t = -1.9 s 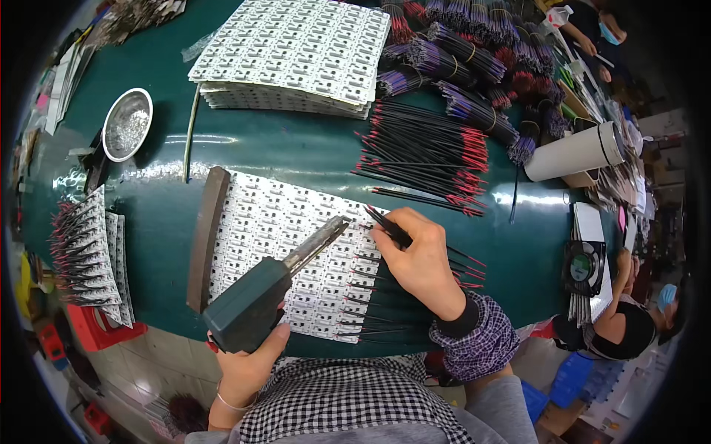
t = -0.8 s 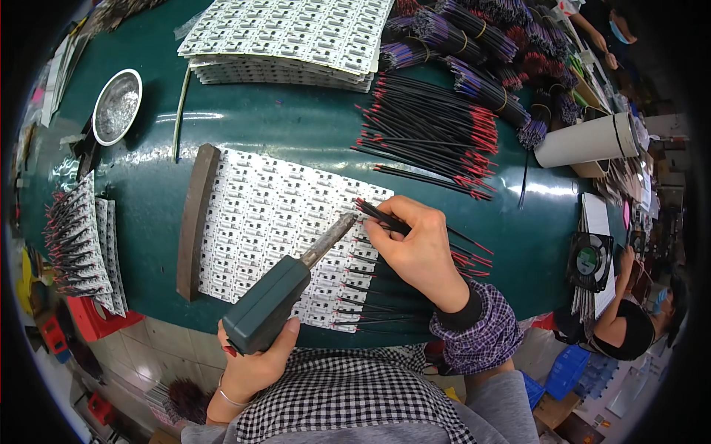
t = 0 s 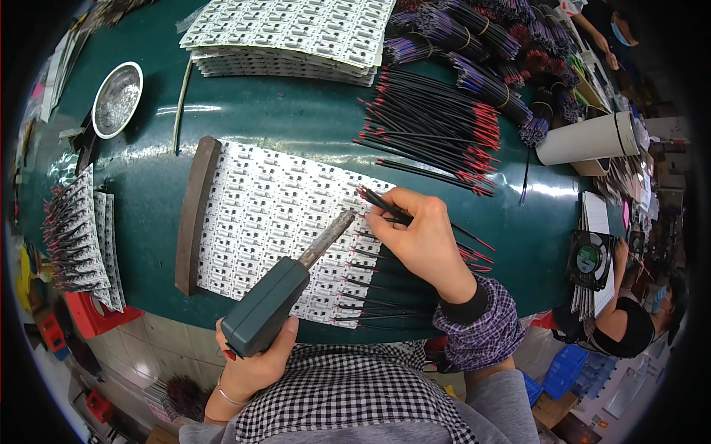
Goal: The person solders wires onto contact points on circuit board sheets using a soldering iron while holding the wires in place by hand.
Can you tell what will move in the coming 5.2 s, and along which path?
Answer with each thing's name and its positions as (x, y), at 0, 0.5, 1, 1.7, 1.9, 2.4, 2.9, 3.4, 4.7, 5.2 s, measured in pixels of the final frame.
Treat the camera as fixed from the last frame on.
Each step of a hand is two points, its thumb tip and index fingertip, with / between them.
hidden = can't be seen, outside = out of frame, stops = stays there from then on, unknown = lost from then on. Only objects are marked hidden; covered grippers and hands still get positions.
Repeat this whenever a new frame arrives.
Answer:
dark green soldering gun: (281, 285) (283, 288) (267, 279) (274, 272) (278, 271) (288, 268) (283, 271) (277, 275) (287, 252) (295, 250)
small bunch of red-tipped black wires: (409, 221) (409, 219) (419, 212) (416, 216) (417, 216) (417, 215) (417, 212) (417, 207) stops
left hand: (292, 330)/(288, 317) (294, 328)/(289, 314) (282, 324)/(270, 291) (287, 320)/(271, 284) (290, 318)/(277, 284) (296, 316)/(299, 306) (296, 320)/(294, 308) (288, 318)/(285, 309) (301, 297)/(291, 282) (303, 304)/(303, 291)
right hand: (377, 215)/(381, 212) (375, 216)/(379, 214) (391, 206)/(391, 193) (381, 205)/(389, 200) (379, 206)/(388, 205) (383, 207)/(390, 208) (383, 205)/(392, 208) (382, 201)/(388, 201) (387, 194)/(395, 192) (388, 195)/(396, 192)

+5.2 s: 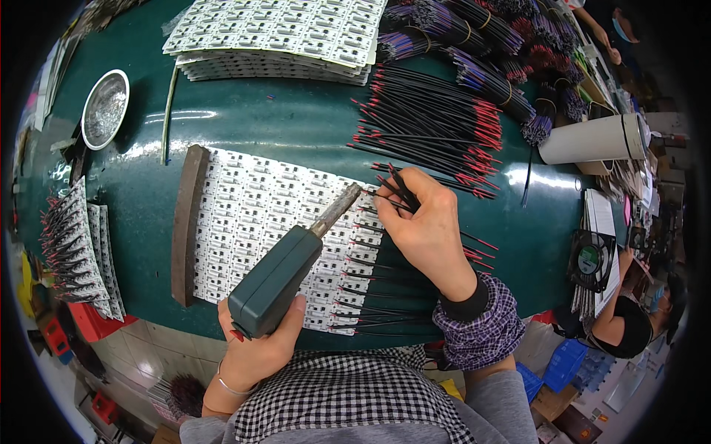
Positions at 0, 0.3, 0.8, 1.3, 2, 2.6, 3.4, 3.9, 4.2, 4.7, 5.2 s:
dark green soldering gun: (290, 259) (279, 265) (289, 264) (239, 264) (260, 256) (256, 262) (259, 259) (261, 261) (252, 266) (253, 271) (266, 271)
small bunch of red-tipped black wires: (418, 209) (418, 208) (419, 202) (420, 196) (396, 196) (395, 196) (395, 193) (392, 197) (396, 198) (392, 216) (391, 214)
left hand: (300, 312)/(299, 300) (297, 311)/(293, 301) (301, 317)/(302, 307) (267, 309)/(247, 272) (275, 304)/(259, 273) (274, 307)/(262, 284) (278, 306)/(270, 292) (278, 304)/(271, 288) (270, 310)/(252, 280) (269, 316)/(252, 284) (279, 316)/(279, 308)
right hand: (384, 200)/(393, 197) (383, 199)/(392, 196) (383, 200)/(387, 196) (396, 182)/(395, 170) (359, 185)/(359, 182) (356, 185)/(359, 178) (356, 186)/(359, 183) (353, 184)/(358, 179) (360, 183)/(363, 177) (351, 203)/(357, 197) (353, 203)/(357, 198)

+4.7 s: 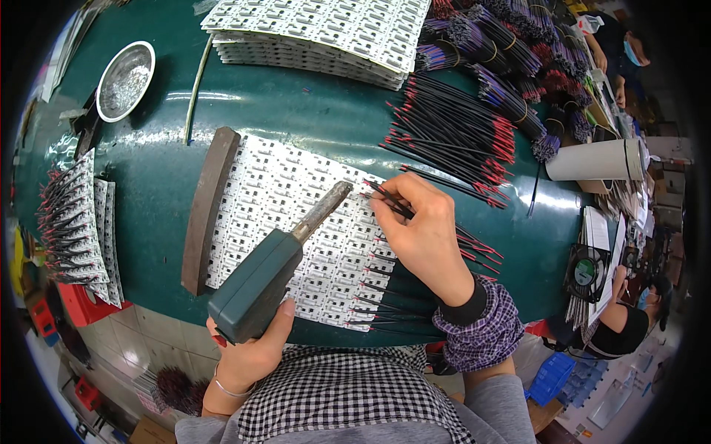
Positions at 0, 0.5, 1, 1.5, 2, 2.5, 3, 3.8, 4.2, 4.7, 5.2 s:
dark green soldering gun: (272, 263) (286, 264) (282, 267) (287, 264) (283, 268) (266, 274) (261, 277) (278, 279) (283, 276) (276, 282) (267, 284)
small bunch of red-tipped black wires: (416, 216) (414, 215) (415, 209) (413, 209) (414, 208) (414, 212) (411, 236) (409, 231) (410, 225) (411, 219) (411, 219)
left hand: (284, 309)/(271, 276) (295, 310)/(298, 301) (292, 313)/(292, 304) (294, 308)/(298, 301) (291, 311)/(295, 304) (283, 317)/(268, 287) (277, 319)/(262, 289) (290, 321)/(290, 314) (292, 325)/(294, 315) (286, 322)/(284, 313) (281, 327)/(272, 312)
right hand: (377, 201)/(383, 196) (378, 202)/(382, 197) (381, 199)/(387, 194) (379, 198)/(388, 195) (379, 199)/(385, 193) (380, 197)/(389, 197) (374, 222)/(369, 202) (370, 214)/(375, 212) (374, 210)/(382, 214) stops

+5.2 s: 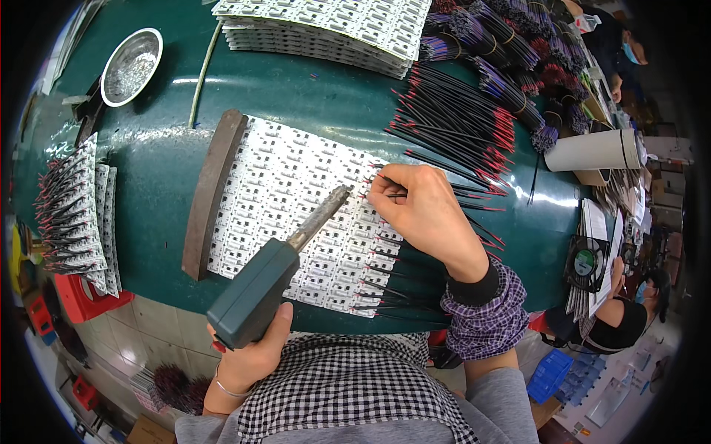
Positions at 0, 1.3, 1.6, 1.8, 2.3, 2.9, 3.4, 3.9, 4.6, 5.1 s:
dark green soldering gun: (270, 270) (273, 275) (281, 274) (282, 274) (277, 279) (254, 284) (242, 277) (233, 280) (230, 292) (257, 294)
small bunch of red-tipped black wires: (416, 203) (412, 232) (413, 232) (413, 231) (415, 223) (421, 223) hidden hidden hidden hidden
thick bunch of red-tipped black wires: hidden hidden hidden hidden hidden (451, 154) (457, 141) (524, 136) (428, 251) (409, 247)
left hand: (284, 314)/(275, 298) (287, 313)/(283, 305) (290, 316)/(290, 310) (291, 316)/(291, 310) (287, 319)/(287, 312) (275, 321)/(260, 293) (269, 314)/(249, 282) (259, 318)/(238, 286) (259, 329)/(235, 296) (278, 337)/(260, 302)
right hand: (380, 189)/(389, 195) (372, 215)/(377, 214) (370, 214)/(376, 214) (370, 214)/(375, 214) (375, 210)/(379, 212) (384, 210)/(384, 210) (435, 141)/(435, 135) (531, 106)/(531, 93) (400, 248)/(386, 226) (375, 237)/(380, 222)

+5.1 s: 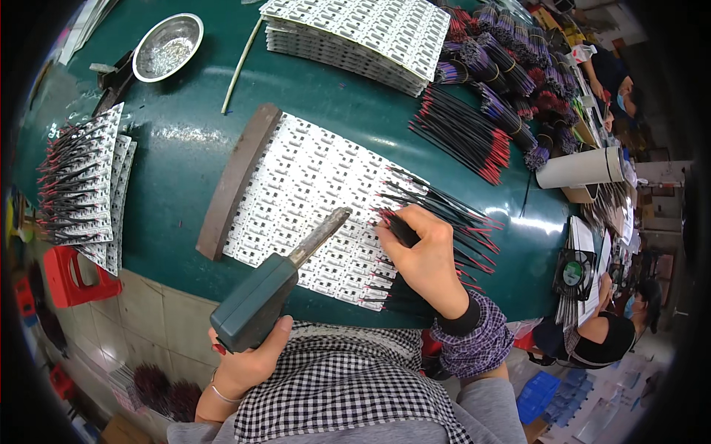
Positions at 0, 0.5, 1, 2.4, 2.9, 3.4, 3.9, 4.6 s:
dark green soldering gun: (269, 282) (276, 282) (290, 282) (288, 287) (268, 291) (282, 295) (290, 294) (290, 296)
thick bunch of red-tipped black wires: (418, 243) (415, 239) (411, 235) (413, 219) (429, 246) (407, 249) (406, 250) (408, 244)
left hand: (285, 327)/(271, 290) (294, 321)/(285, 307) (299, 321)/(294, 309) (295, 323)/(290, 308) (285, 331)/(271, 298) (294, 330)/(287, 316) stops

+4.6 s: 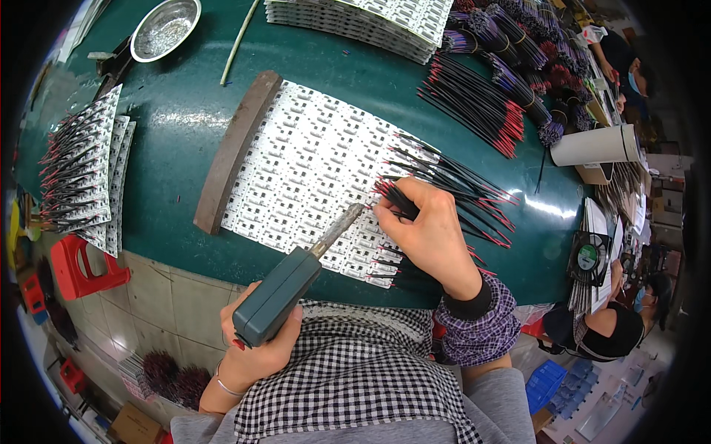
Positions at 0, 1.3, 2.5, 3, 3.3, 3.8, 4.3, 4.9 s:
dark green soldering gun: (292, 273) (272, 284) (286, 285) (263, 292) (261, 294) (270, 295) (283, 294) (278, 297)
thick bunch of red-tipped black wires: (419, 216) (414, 241) (417, 226) (417, 238) (414, 261) (411, 255) (409, 254) (410, 244)
left hand: (296, 313)/(293, 297) (289, 321)/(281, 310) (291, 323)/(288, 308) (282, 327)/(274, 313) (279, 327)/(272, 313) (287, 332)/(284, 327) (289, 330)/(284, 314) (285, 332)/(280, 317)
right hand: (384, 209)/(393, 203) (375, 232)/(383, 222) (378, 219)/(390, 213) (384, 227)/(390, 216) (385, 247)/(385, 233) (374, 244)/(381, 235) (372, 239)/(381, 233) (375, 235)/(385, 227)

